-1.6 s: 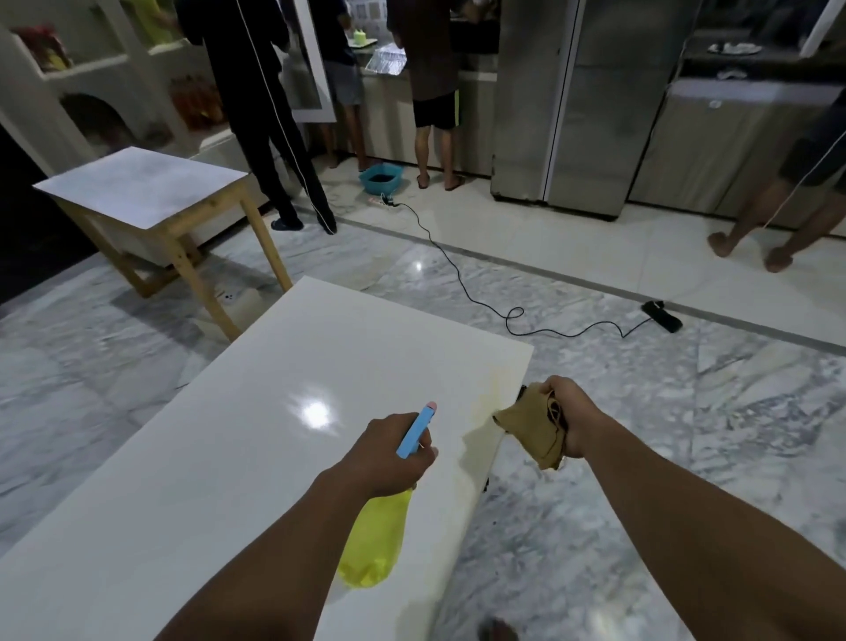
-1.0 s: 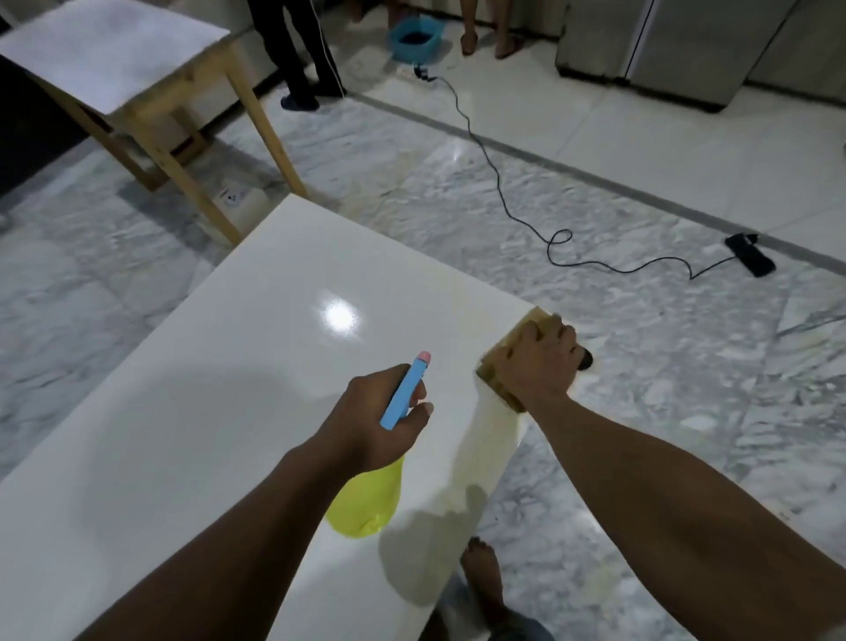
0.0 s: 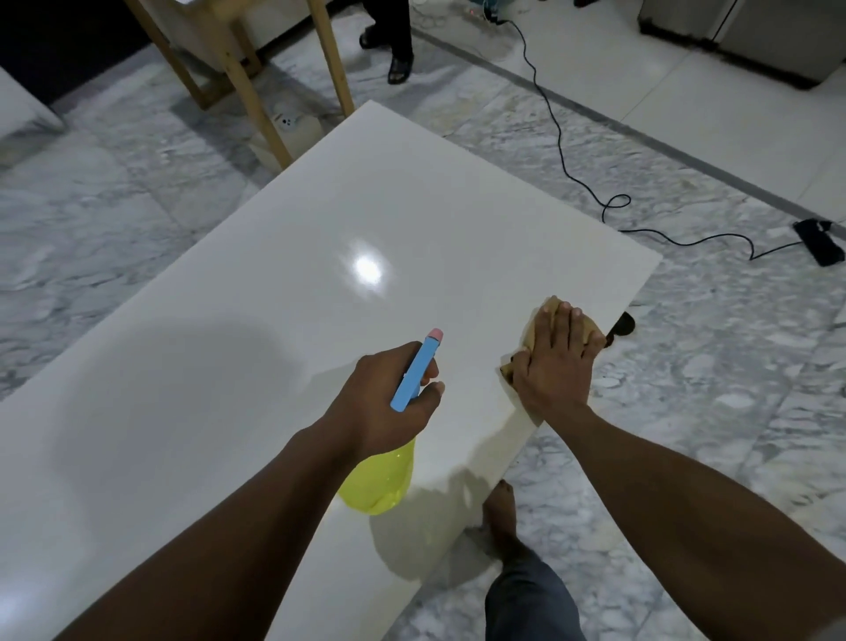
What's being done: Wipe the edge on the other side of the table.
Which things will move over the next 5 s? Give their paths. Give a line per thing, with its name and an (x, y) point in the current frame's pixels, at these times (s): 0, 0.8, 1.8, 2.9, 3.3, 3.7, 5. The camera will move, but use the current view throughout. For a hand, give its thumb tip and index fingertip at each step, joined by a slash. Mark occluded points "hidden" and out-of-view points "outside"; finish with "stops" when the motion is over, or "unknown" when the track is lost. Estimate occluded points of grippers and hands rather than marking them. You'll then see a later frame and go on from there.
yellow spray bottle with blue trigger: (387, 451) outside (477, 442) outside outside outside outside
tan cleaning cloth: (551, 341) (404, 538) (634, 232) (483, 435) (331, 632) outside outside
left hand: (439, 381)/(428, 378) outside (518, 367)/(509, 368) (292, 580)/(284, 576) outside outside outside
right hand: (526, 352)/(548, 314) (372, 558)/(386, 500) (613, 253)/(629, 218) (461, 446)/(466, 399) outside/(313, 586) outside outside

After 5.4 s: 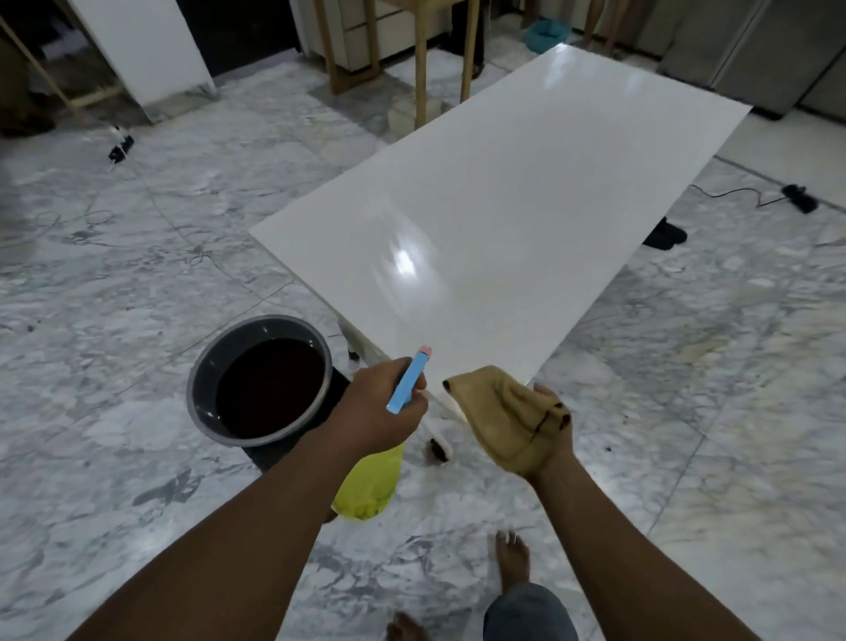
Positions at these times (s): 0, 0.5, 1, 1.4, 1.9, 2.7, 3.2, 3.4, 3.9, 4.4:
yellow spray bottle with blue trigger: (378, 459) (561, 357) (700, 219) (731, 123) (769, 64) (764, 61) (740, 81) (725, 96) (644, 165) (593, 246)
tan cleaning cloth: (510, 419) (648, 283) (776, 184) (818, 125) (810, 98) (768, 92) (759, 109) (745, 123) (692, 188) (634, 258)
left hand: (420, 393)/(418, 395) (615, 319)/(606, 319) (749, 188)/(740, 188) (781, 96)/(769, 99) (803, 42)/(800, 41) (781, 50)/(772, 51) (755, 68)/(752, 66) (743, 80)/(739, 78) (663, 142)/(661, 140) (613, 213)/(611, 212)
right hand: (536, 385)/(497, 386) (694, 255)/(642, 262) (822, 155)/(772, 160) outside/(814, 108) (830, 74)/(809, 88) (767, 86)/(781, 89) (761, 105)/(779, 105) (745, 120)/(766, 113) (688, 184)/(702, 175) (628, 253)/(644, 243)

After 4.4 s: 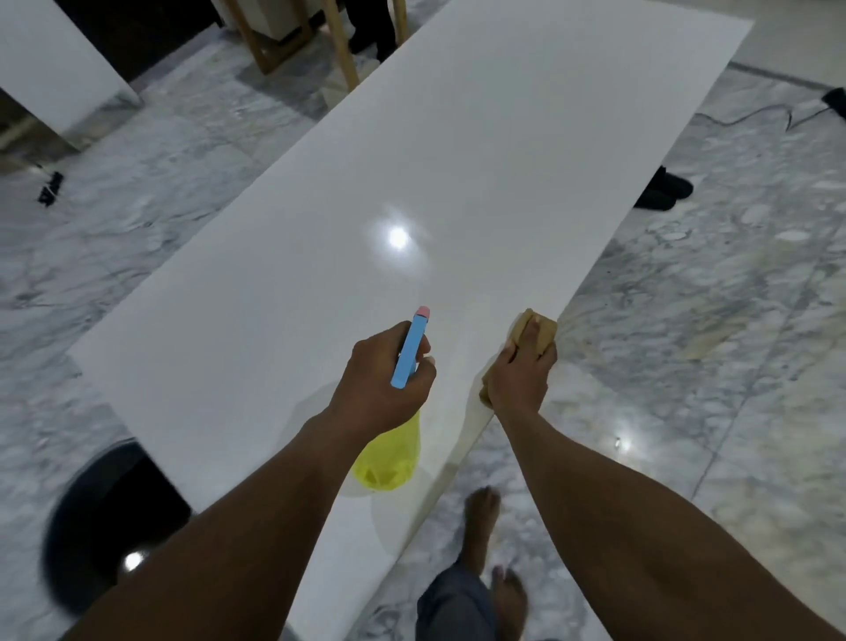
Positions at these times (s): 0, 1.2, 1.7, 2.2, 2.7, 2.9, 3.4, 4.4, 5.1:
yellow spray bottle with blue trigger: (394, 426) outside outside outside outside outside outside outside outside
tan cleaning cloth: (525, 346) outside (277, 640) outside outside outside (236, 635) outside outside
left hand: (429, 357)/(423, 359) outside outside outside outside outside outside outside outside
right hand: (514, 343)/(538, 321) outside outside/(270, 638) outside outside outside outside/(238, 623) outside outside

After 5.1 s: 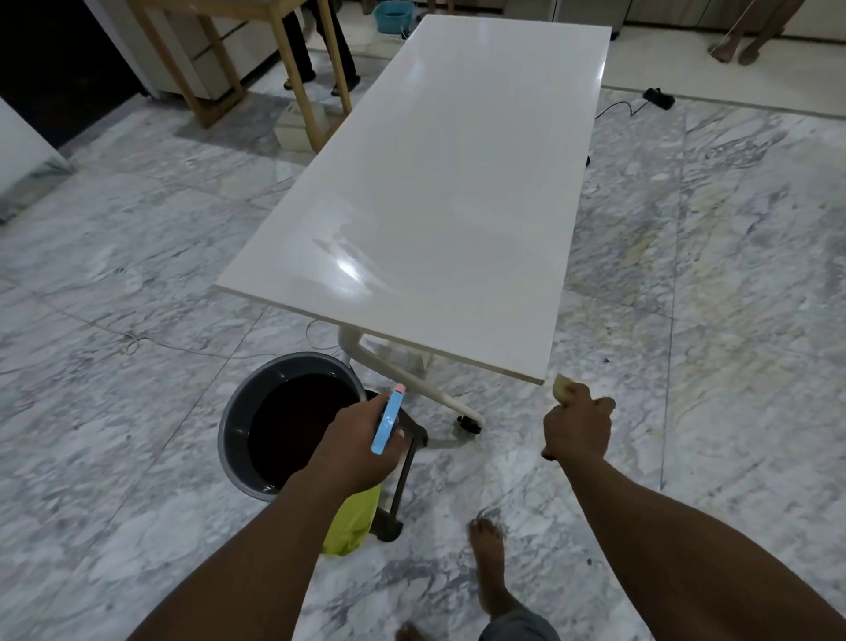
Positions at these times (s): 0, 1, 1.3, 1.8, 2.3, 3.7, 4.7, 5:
yellow spray bottle with blue trigger: (357, 493) (220, 448) (186, 383) (54, 367) outside (81, 84) (258, 125) (272, 147)
tan cleaning cloth: (563, 397) (402, 341) (325, 282) (208, 257) (65, 265) (201, 78) (290, 200) (257, 223)
left hand: (400, 426)/(394, 429) (262, 365)/(254, 360) (223, 304)/(217, 299) (86, 293)/(81, 289) outside (106, 46)/(108, 46) (278, 115)/(294, 113) (282, 142)/(306, 144)
right hand: (562, 414)/(568, 393) (418, 313)/(410, 318) (330, 247)/(323, 265) (221, 234)/(212, 246) (58, 244)/(73, 256) (201, 63)/(208, 74) (294, 190)/(302, 201) (264, 224)/(266, 218)

